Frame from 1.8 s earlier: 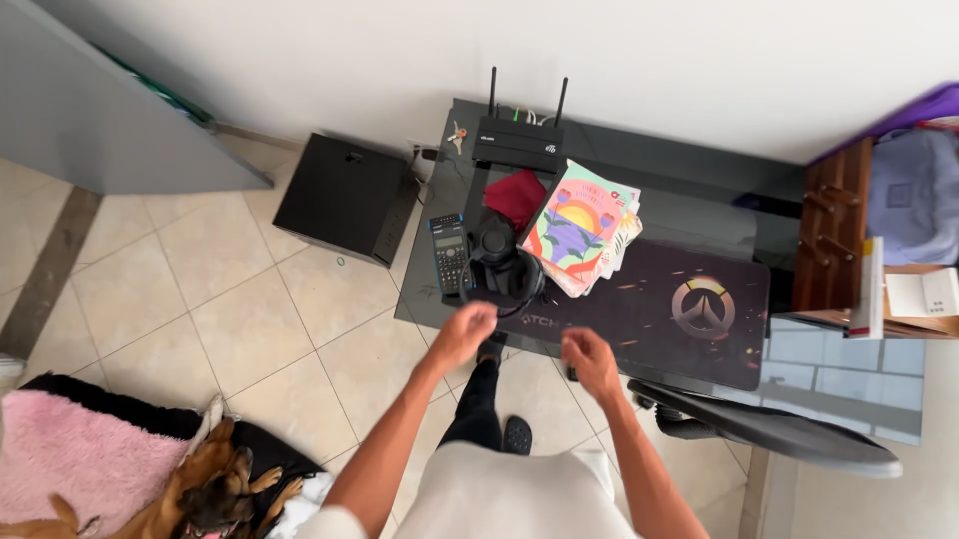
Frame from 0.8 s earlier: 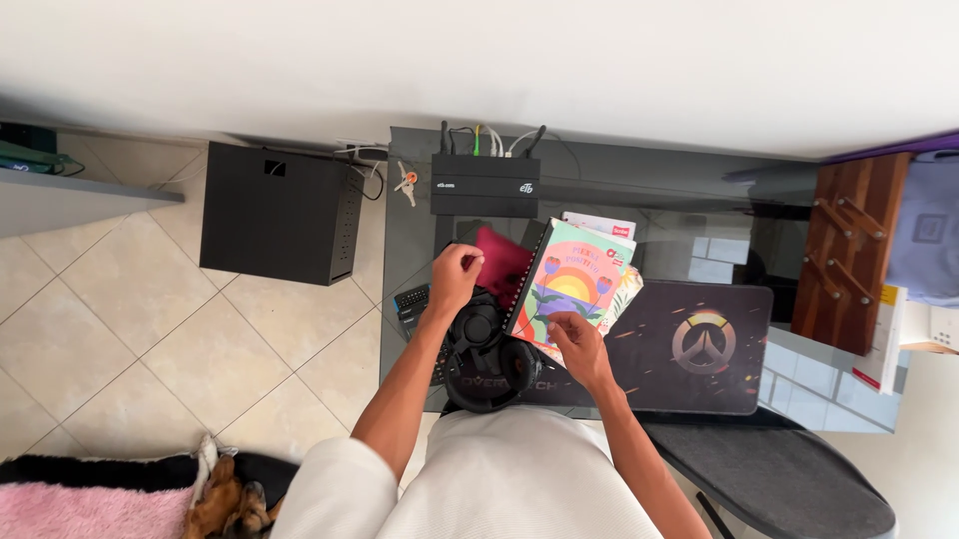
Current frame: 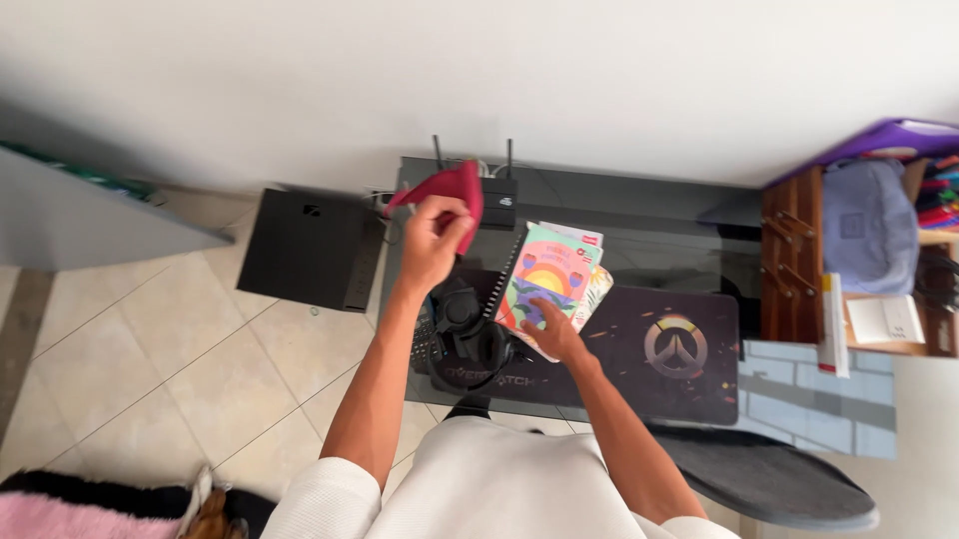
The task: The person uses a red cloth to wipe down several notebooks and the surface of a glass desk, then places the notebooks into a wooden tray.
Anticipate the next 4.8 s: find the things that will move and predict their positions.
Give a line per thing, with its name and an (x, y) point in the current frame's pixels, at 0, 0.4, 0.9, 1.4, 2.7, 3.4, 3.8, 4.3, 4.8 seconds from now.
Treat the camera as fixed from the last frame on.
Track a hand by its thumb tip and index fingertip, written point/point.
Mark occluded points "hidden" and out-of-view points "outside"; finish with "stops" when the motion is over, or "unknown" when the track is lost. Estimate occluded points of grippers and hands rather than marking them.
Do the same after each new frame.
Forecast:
red cloth: (447, 195) (523, 312) (630, 402) (660, 377) (540, 187) (594, 190) (715, 203) (649, 235) (686, 266)
left hand: (471, 218)/(467, 212) (517, 291)/(523, 271) (622, 401)/(606, 331) (629, 385)/(633, 361) (587, 257)/(574, 222) stops
right hand: (521, 322)/(528, 299) (556, 326)/(578, 260) (646, 383)/(643, 379) (687, 376)/(695, 375) (540, 211)/(534, 196) (581, 213)/(571, 199) (691, 218)/(696, 200) (614, 256)/(627, 230) (656, 288)/(665, 263)

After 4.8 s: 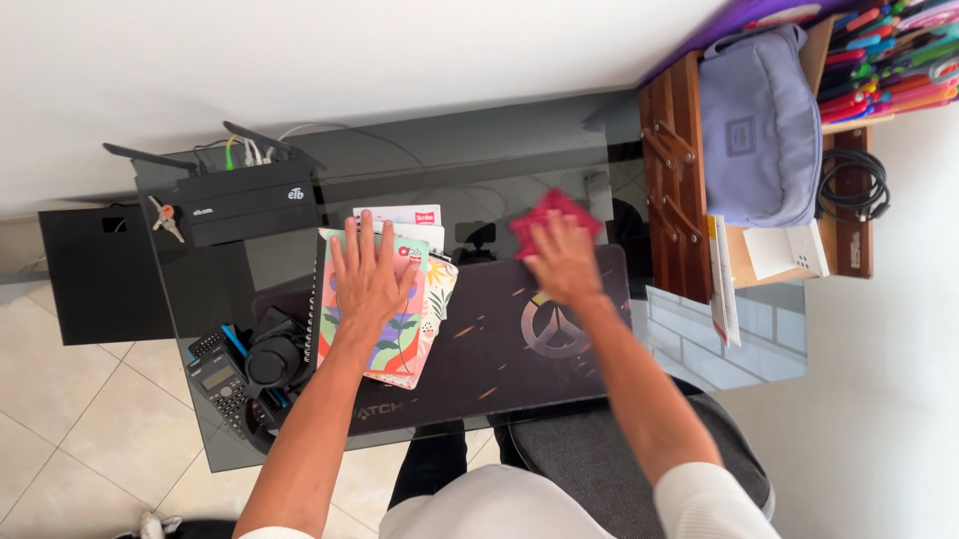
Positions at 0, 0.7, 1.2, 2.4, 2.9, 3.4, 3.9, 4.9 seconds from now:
red cloth: (554, 223) (476, 176) (351, 167) (496, 204) (592, 223) (543, 153) (366, 164) (520, 207)
left hand: (417, 262)/(388, 222) (437, 263)/(406, 215) stops
right hand: (526, 257)/(531, 222) (458, 219)/(449, 186) (353, 202)/(329, 178) (468, 239)/(480, 199) (562, 247)/(578, 214) (516, 176)/(527, 140) (368, 201)/(341, 181) (493, 237)/(503, 199)

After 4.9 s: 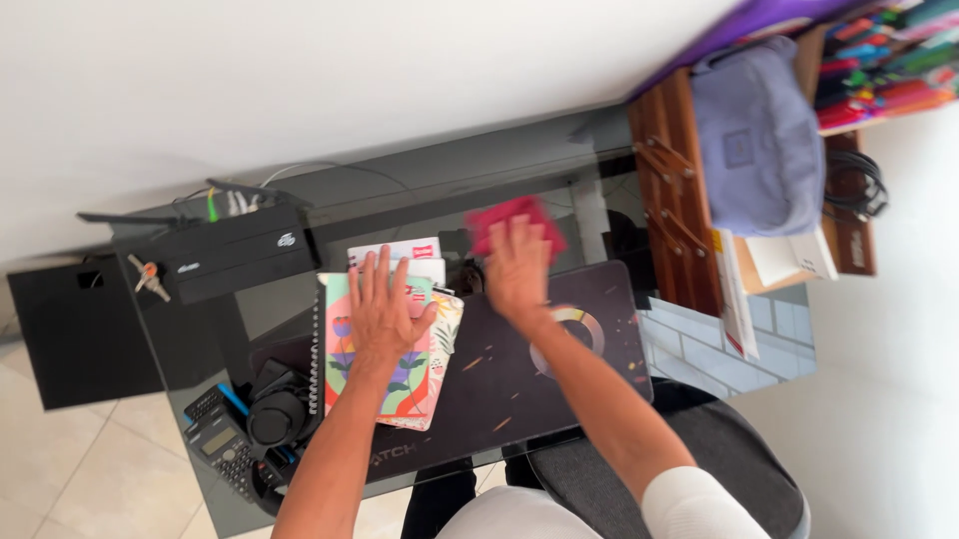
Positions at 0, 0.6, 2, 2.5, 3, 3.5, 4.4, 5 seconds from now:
red cloth: (514, 229) (624, 242) (841, 430) outside outside outside outside outside
left hand: (435, 300)/(404, 258) (449, 296)/(425, 252) (716, 430)/(706, 400) outside outside outside outside outside
right hand: (489, 261)/(496, 223) (614, 276)/(620, 242) (862, 429)/(850, 422) outside outside outside outside outside

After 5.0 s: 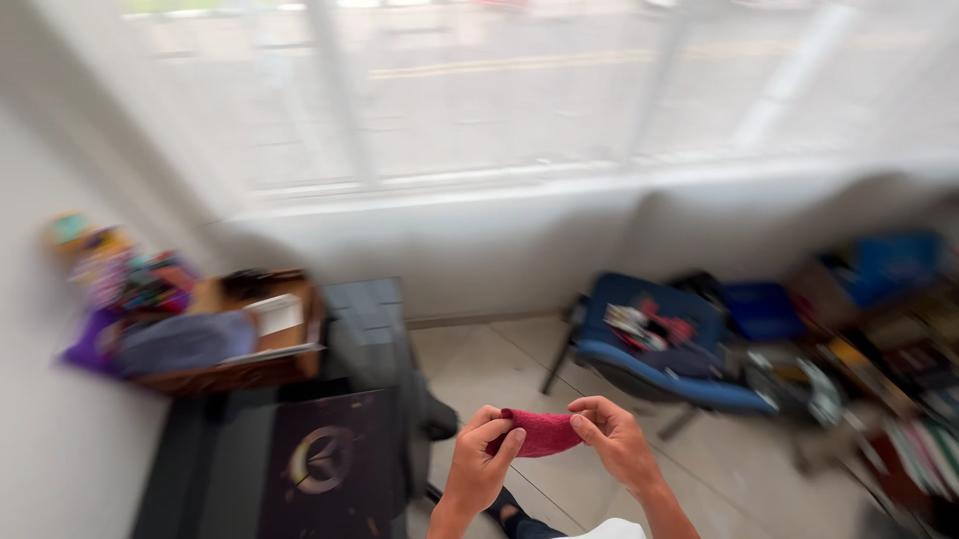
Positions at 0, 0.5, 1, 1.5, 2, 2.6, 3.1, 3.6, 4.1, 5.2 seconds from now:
red cloth: (541, 431) outside outside outside outside outside outside outside outside outside
left hand: (521, 429)/(525, 439) outside outside outside outside outside outside outside outside outside
right hand: (574, 417)/(567, 413) outside outside outside outside outside outside outside outside outside

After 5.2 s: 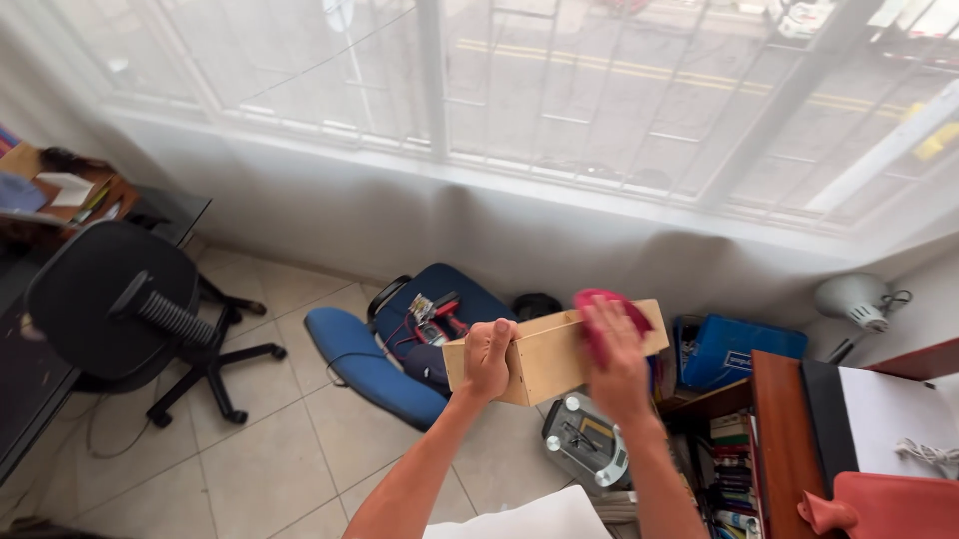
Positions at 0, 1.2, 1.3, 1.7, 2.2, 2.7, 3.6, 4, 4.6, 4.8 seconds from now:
red cloth: (611, 320) (314, 273) (314, 259) (150, 297) (73, 275) (84, 267) outside (84, 289) (62, 317) (77, 305)
light wooden tray: (554, 353) (166, 374) (150, 348) (98, 296) outside outside outside outside outside outside
left hand: (503, 315)/(511, 357) (125, 403)/(180, 421) (113, 379)/(143, 415) (93, 311)/(123, 345) outside/(9, 372) outside outside outside (82, 358)/(71, 391) outside
right hand: (586, 342)/(586, 308) (322, 292)/(313, 265) (316, 270)/(326, 280) (158, 336)/(128, 318) (82, 301)/(32, 289) (88, 293)/(57, 272) outside (83, 302)/(82, 280) (76, 351)/(61, 335) (93, 335)/(88, 320)

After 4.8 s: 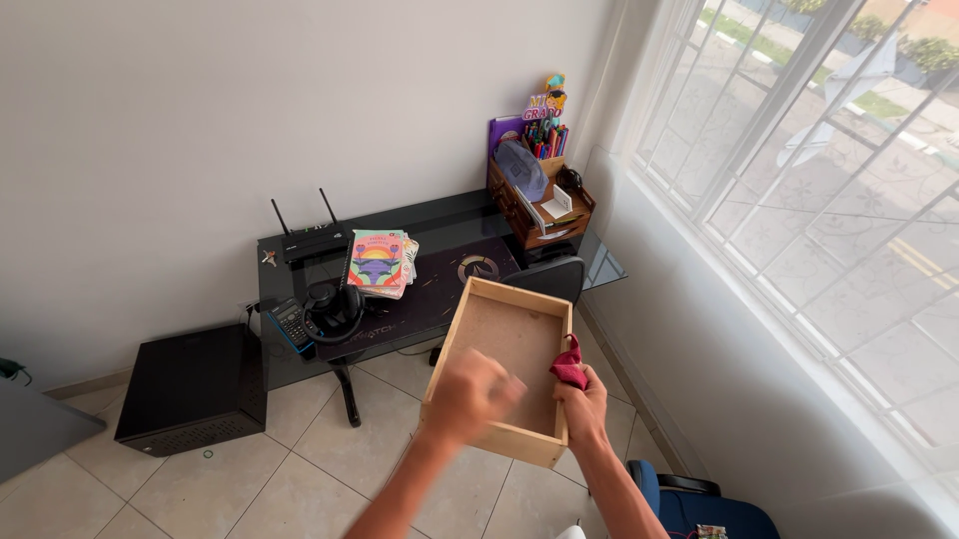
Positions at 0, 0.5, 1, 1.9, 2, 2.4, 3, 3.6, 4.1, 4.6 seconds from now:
red cloth: (569, 365) (591, 368) (648, 371) (583, 429) (589, 426) (570, 386) (609, 336) (556, 431) (599, 326) (587, 434)
light wooden tray: (502, 364) (517, 361) (550, 374) (554, 367) (552, 366) (579, 389) (574, 407) (568, 384) (578, 409) (550, 380)
left hand: (521, 383)/(501, 383) (456, 343)/(467, 354) (497, 357)/(500, 340) (517, 382)/(508, 347) (514, 381)/(505, 350) (537, 395)/(520, 360) (543, 416)/(516, 364) (525, 402)/(513, 369) (539, 420)/(527, 382) (521, 399)/(489, 357)
right hand: (556, 395)/(566, 384) (575, 400)/(590, 388) (646, 385)/(655, 362) (584, 440)/(584, 434) (588, 434)/(588, 431) (539, 420)/(528, 400) (607, 359)/(595, 339) (544, 455)/(538, 450) (597, 334)/(592, 314) (580, 467)/(569, 463)

